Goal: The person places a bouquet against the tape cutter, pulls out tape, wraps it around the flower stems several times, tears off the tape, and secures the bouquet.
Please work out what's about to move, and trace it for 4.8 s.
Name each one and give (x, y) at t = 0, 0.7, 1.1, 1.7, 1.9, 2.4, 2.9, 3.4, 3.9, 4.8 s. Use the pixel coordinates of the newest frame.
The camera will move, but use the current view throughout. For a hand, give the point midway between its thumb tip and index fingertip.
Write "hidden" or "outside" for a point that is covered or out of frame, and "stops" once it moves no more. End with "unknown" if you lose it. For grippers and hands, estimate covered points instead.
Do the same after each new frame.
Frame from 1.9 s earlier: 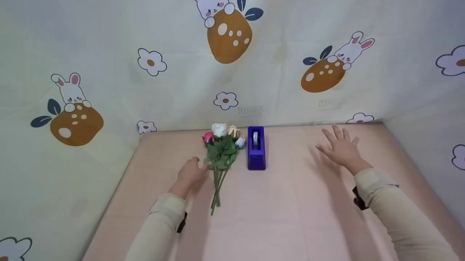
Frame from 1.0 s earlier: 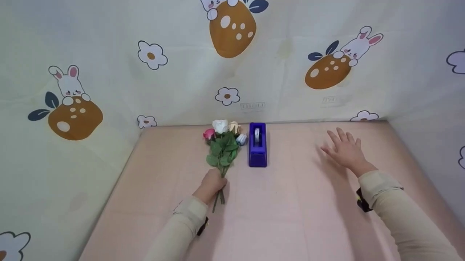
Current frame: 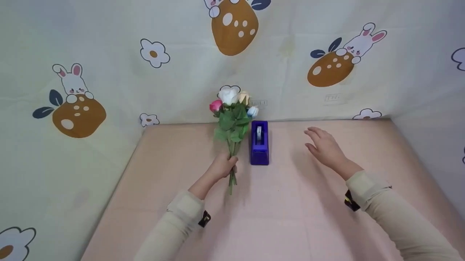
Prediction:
bouquet of artificial flowers: (233, 126) (295, 137) (309, 147) (310, 168) (308, 169) (307, 170) (309, 163) stops
left hand: (234, 164) (261, 173) (264, 175) (243, 168) (240, 166) (236, 162) (244, 154) (252, 156) stops
right hand: (302, 140) (265, 163) (275, 167) (275, 173) (273, 175) (272, 177) unknown

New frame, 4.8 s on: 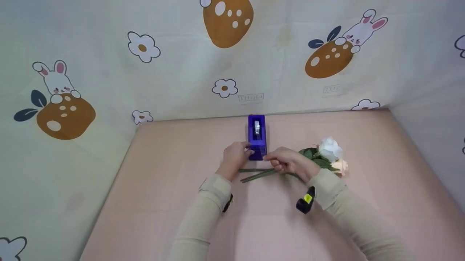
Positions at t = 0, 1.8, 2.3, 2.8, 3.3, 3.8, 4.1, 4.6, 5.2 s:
bouquet of artificial flowers: (310, 158) (310, 158) (307, 162) (308, 162) (308, 162) (305, 163) (304, 163) (304, 163) (301, 144)
left hand: (249, 150) (249, 151) (247, 164) (260, 174) (262, 175) (256, 178) (253, 179) (257, 177) (263, 175)
right hand: (263, 163) (272, 166) (271, 172) (271, 170) (271, 171) (271, 182) (273, 191) (271, 198) (265, 178)

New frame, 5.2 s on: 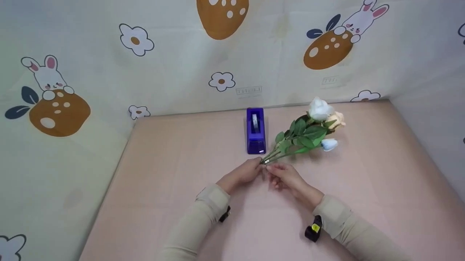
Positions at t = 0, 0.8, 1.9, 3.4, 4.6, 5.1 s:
bouquet of artificial flowers: (299, 137) (299, 128) (306, 134) (307, 134) (298, 127) (296, 123)
right hand: (263, 172) (269, 165) (269, 170) (273, 150) (269, 146) (267, 149)

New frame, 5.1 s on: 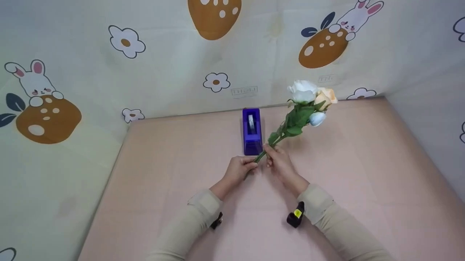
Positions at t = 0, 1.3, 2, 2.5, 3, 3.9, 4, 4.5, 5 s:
bouquet of artificial flowers: (293, 123) (304, 143) (300, 124) (292, 116) (295, 127) (302, 133) (303, 135) stops
left hand: (256, 164) (249, 155) (254, 158) (256, 158) (254, 158) (250, 153) (250, 153) (251, 159) (250, 159)

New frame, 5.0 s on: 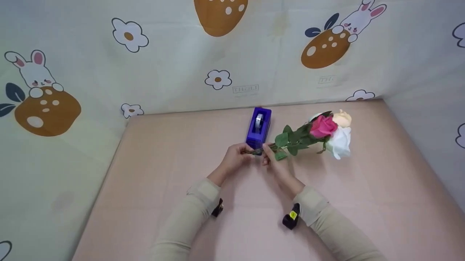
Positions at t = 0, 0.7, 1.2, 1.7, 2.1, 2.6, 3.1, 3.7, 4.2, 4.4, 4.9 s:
bouquet of artificial flowers: (302, 138) (302, 130) (301, 139) (300, 140) (299, 138) (296, 142) (294, 142) (294, 143) (298, 136) (306, 138) (312, 139)
left hand: (251, 157) (252, 154) (251, 154) (246, 149) (243, 143) (245, 145) (248, 145) (246, 143) (253, 152) (259, 156) (263, 150)
right hand: (260, 147) (260, 145) (256, 150) (255, 153) (254, 152) (252, 156) (252, 156) (252, 160) (258, 163) (259, 161) (275, 147)

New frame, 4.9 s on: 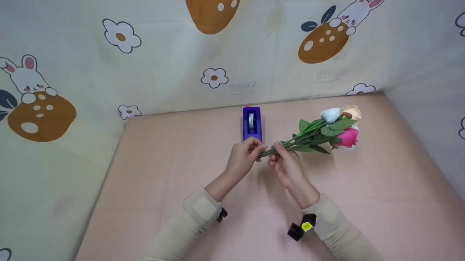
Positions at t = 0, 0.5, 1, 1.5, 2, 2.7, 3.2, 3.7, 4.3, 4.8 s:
bouquet of artificial flowers: (311, 137) (314, 130) (317, 121) (321, 117) (324, 114) (310, 109) (302, 113) (297, 112) (289, 112) (286, 113)
left hand: (261, 149) (264, 148) (265, 147) (269, 149) (275, 152) (279, 155) (275, 157) (278, 163) stops
right hand: (273, 146) (276, 143) (275, 139) (276, 142) (284, 144) (280, 136) (275, 142) (277, 148) (275, 147) (269, 147)

